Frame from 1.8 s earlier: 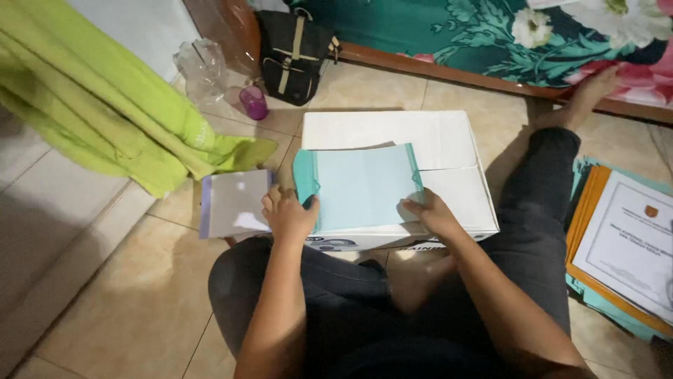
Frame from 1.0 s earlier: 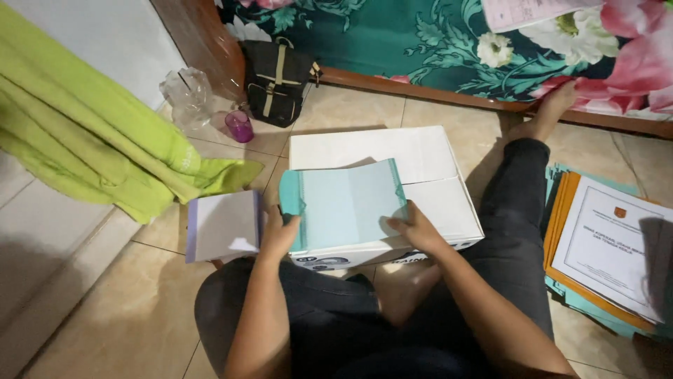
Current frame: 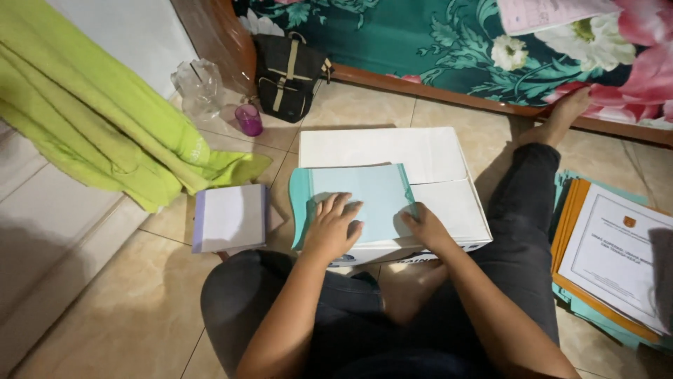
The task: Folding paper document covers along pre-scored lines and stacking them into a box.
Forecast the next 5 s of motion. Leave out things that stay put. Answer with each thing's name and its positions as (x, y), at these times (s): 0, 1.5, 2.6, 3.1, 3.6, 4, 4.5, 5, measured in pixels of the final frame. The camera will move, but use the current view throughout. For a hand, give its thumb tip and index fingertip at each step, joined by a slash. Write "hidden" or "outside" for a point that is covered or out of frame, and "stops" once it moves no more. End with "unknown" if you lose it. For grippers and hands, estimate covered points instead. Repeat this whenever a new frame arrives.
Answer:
cream and teal cover with brown emblem: (360, 203) (329, 210) (322, 215) (314, 221) (318, 214) (355, 194) (446, 163) (434, 155)
left hand: (358, 226)/(359, 205) (331, 225)/(335, 201) (312, 213)/(310, 200) (321, 222)/(322, 195) (298, 206)/(282, 197) (327, 199)/(319, 188) (365, 216)/(360, 202) (369, 221)/(361, 202)
right hand: (402, 215)/(412, 209) (356, 243)/(362, 221) (336, 244)/(342, 225) (326, 200)/(328, 177) (333, 255)/(345, 224) (365, 213)/(379, 190) (458, 163)/(471, 149) (400, 215)/(419, 197)

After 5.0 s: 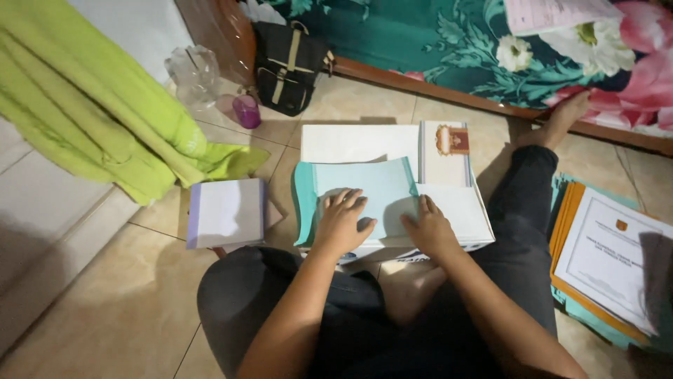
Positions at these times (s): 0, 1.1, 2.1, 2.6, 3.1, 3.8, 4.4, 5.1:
cream and teal cover with brown emblem: (360, 199) (362, 204) (365, 200) (337, 208) (340, 206) (341, 205) (376, 202) (334, 208)
left hand: (374, 221)/(366, 202) (362, 219)/(363, 205) (356, 212)/(359, 208) (350, 205)/(350, 185) (344, 207)/(343, 188) (342, 222)/(343, 193) (353, 224)/(356, 206) (349, 222)/(347, 225)
right hand: (403, 217)/(423, 199) (392, 219)/(389, 204) (405, 206)/(405, 216) (360, 240)/(362, 230) (347, 191)/(349, 168) (362, 214)/(377, 193) (396, 213)/(398, 198) (353, 221)/(344, 213)

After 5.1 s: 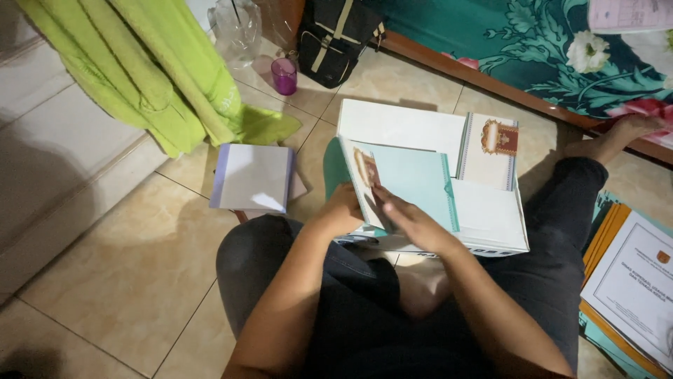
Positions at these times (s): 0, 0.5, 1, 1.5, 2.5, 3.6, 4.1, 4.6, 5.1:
cream and teal cover with brown emblem: (365, 185) (348, 196) (348, 196) (354, 195) (493, 159) (488, 150) stops
cream and teal cover with brown emblem: hidden hidden hidden hidden (401, 188) (402, 181) (402, 182) (372, 183) (373, 186)
left hand: (378, 202)/(374, 205) (362, 194)/(363, 177) (356, 195)/(355, 172) (331, 183)/(318, 152) (391, 204)/(399, 196) (405, 218)/(398, 196) (404, 219)/(396, 196) (381, 184)/(387, 159) (381, 195)/(379, 175)
right hand: (384, 201)/(373, 192) (378, 216)/(372, 192) (365, 228)/(374, 193) (379, 229)/(389, 213) (517, 161)/(521, 154) (444, 199)/(455, 179) (450, 184)/(445, 192) (391, 230)/(395, 205) (387, 169)/(391, 148)

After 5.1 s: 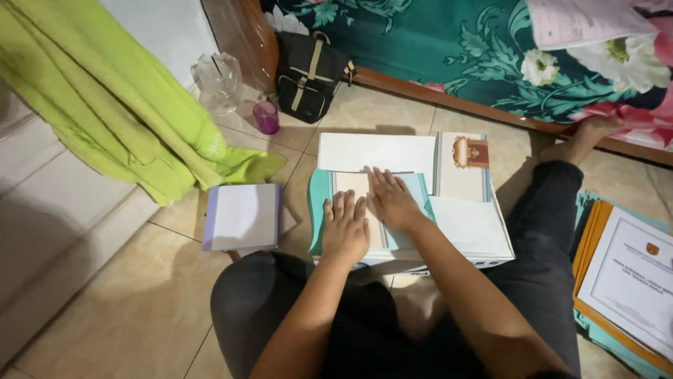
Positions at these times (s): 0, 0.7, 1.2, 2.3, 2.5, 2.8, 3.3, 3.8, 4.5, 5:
cream and teal cover with brown emblem: (359, 212) (360, 209) (360, 211) (400, 215) (399, 207) (386, 205) (337, 225) (338, 223) (341, 220) (372, 208)
left hand: (366, 220)/(363, 201) (366, 225)/(360, 197) (368, 218)/(355, 200) (385, 236)/(381, 212) (377, 243)/(372, 216) (371, 236)/(365, 214) (328, 205)/(324, 188) (349, 222)/(340, 201) (325, 207)/(305, 186) (362, 209)/(346, 197)
right hand: (370, 194)/(372, 174) (398, 223)/(397, 213) (390, 206)/(380, 212) (419, 217)/(424, 210) (417, 202)/(425, 197) (428, 187)/(404, 201) (362, 251)/(359, 229) (350, 221)/(353, 193) (361, 274)/(367, 244) (386, 238)/(407, 205)

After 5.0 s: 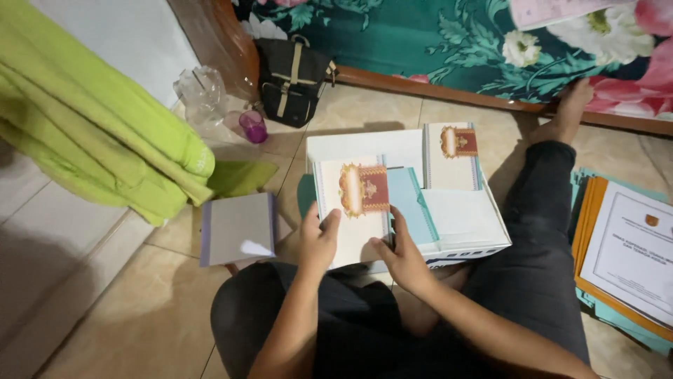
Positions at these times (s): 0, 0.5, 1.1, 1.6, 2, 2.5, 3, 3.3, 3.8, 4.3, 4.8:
cream and teal cover with brown emblem: (354, 208) (404, 188) (455, 165) (449, 162) stops
cream and teal cover with brown emblem: hidden hidden (370, 203) (364, 205) (352, 206) (346, 207) (344, 211) (342, 210) (344, 211) (371, 206) (323, 214)
left hand: (345, 210)/(330, 199) (355, 211)/(356, 197) (384, 240)/(377, 213) (377, 239)/(372, 217) (362, 233)/(368, 214) (346, 217)/(346, 198) (344, 217)/(346, 199) (342, 222)/(341, 204) (343, 221)/(342, 201) (339, 226)/(342, 207) (304, 198)/(291, 197)
right hand: (370, 237)/(390, 202) (436, 207)/(428, 202) (467, 166)/(486, 154) (405, 225)/(415, 204) (366, 235)/(368, 206) (354, 200)/(358, 177) (377, 258)/(381, 242) (372, 212)/(378, 202) (375, 198)/(373, 208) (394, 212)/(395, 208) (340, 251)/(344, 232)

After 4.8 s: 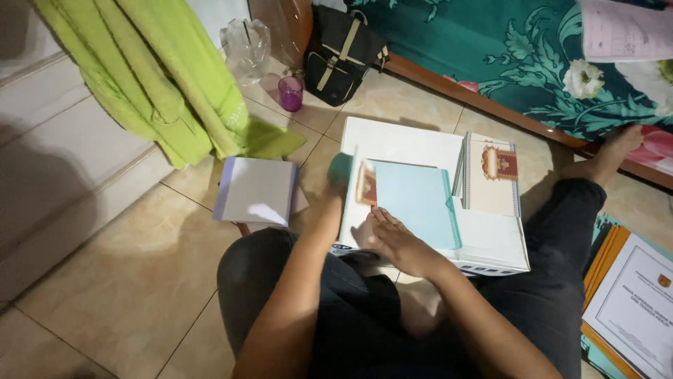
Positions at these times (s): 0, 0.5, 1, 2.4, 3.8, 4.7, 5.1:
cream and teal cover with brown emblem: (360, 198) (351, 207) (351, 200) (494, 173) stops
cream and teal cover with brown emblem: hidden hidden (405, 200) (397, 198) (376, 201) (381, 202) (422, 203)
left hand: (343, 177)/(324, 174) (361, 210)/(361, 188) (332, 191)/(318, 182) (398, 224)/(396, 212) (378, 224)/(384, 186) (404, 227)/(395, 202) (386, 230)/(381, 206)
right hand: (368, 238)/(371, 220) (361, 201)/(367, 173) (362, 255)/(372, 223) (431, 225)/(432, 202) (404, 221)/(420, 199) (425, 196)/(413, 206) (442, 200)/(440, 195)

